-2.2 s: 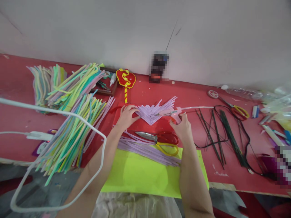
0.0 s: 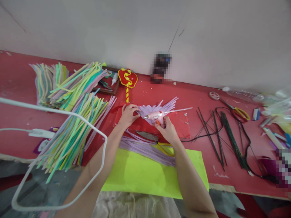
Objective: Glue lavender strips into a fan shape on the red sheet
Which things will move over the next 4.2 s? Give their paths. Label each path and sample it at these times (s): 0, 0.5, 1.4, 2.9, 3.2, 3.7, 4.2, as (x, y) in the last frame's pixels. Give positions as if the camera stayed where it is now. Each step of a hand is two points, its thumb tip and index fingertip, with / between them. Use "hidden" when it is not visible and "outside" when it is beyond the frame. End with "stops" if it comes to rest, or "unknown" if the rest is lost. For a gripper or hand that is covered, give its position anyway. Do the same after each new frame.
right hand: (155, 124)/(161, 122) (155, 125)/(161, 123) (155, 125)/(161, 123) (155, 119)/(160, 115) (154, 119)/(158, 115) stops

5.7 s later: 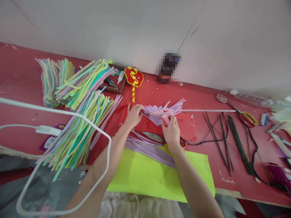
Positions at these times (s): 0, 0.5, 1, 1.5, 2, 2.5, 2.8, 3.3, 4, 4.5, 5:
pink hot glue gun: (163, 113) (164, 113) (165, 116) (167, 117) (169, 119) (170, 120) (171, 121) (172, 122) (173, 123) (184, 120) (181, 123)
right hand: (164, 122)/(166, 119) (165, 123)/(167, 119) (167, 125)/(168, 121) (169, 126)/(170, 122) (170, 127)/(171, 124) (171, 129)/(173, 125) (172, 129)/(173, 126) (173, 131)/(175, 127) (174, 132)/(176, 128) (183, 129)/(189, 125) (180, 123)/(179, 122)

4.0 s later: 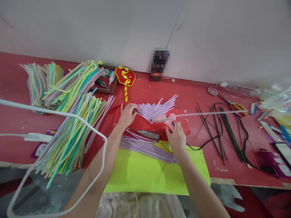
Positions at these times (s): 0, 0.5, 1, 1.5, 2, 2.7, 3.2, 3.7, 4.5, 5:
pink hot glue gun: (166, 119) (177, 116) (174, 118) (178, 114) stops
right hand: (168, 128)/(169, 124) (176, 124)/(181, 120) (172, 119)/(171, 118) (148, 119)/(148, 118) stops

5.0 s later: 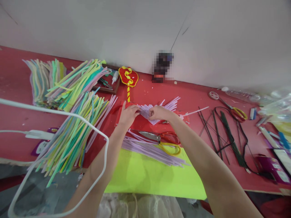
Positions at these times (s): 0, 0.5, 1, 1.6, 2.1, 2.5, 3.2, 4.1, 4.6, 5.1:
left hand: (138, 112)/(141, 112) (139, 113)/(141, 111) (140, 113)/(141, 112) (134, 107)/(136, 106) (136, 110)/(137, 109) (136, 110)/(137, 109) (137, 111)/(141, 111) stops

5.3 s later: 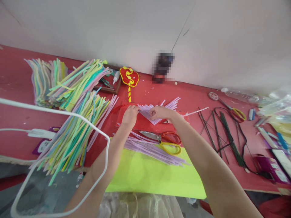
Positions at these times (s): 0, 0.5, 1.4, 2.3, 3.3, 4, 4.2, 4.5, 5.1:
left hand: (137, 111)/(141, 110) (137, 111)/(140, 111) (143, 114)/(145, 113) (146, 114)/(147, 107) (155, 122)/(157, 113) (157, 123)/(158, 115) (157, 123)/(159, 115) (157, 125)/(157, 114) (156, 124)/(156, 113)
right hand: (152, 119)/(151, 118) (152, 119)/(151, 119) (152, 115)/(152, 119) (129, 151)/(133, 154) (181, 111)/(182, 123) stops

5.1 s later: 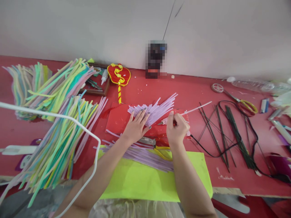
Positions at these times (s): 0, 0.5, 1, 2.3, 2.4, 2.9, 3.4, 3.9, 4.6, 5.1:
left hand: (149, 127)/(149, 115) (149, 127)/(150, 116) (150, 127)/(149, 114) (123, 110)/(124, 109) (125, 112)/(125, 111) (128, 113)/(126, 112) (125, 114)/(127, 112) (128, 112)/(127, 112) (127, 112)/(126, 112) (125, 111)/(126, 110)
right hand: (172, 114)/(176, 127) (172, 114)/(175, 127) (170, 114)/(173, 126) (136, 129)/(137, 122) (133, 132)/(137, 121) (132, 133)/(138, 121) (132, 133)/(136, 121) (132, 133)/(136, 120) (133, 133)/(137, 121) (139, 131)/(139, 121)

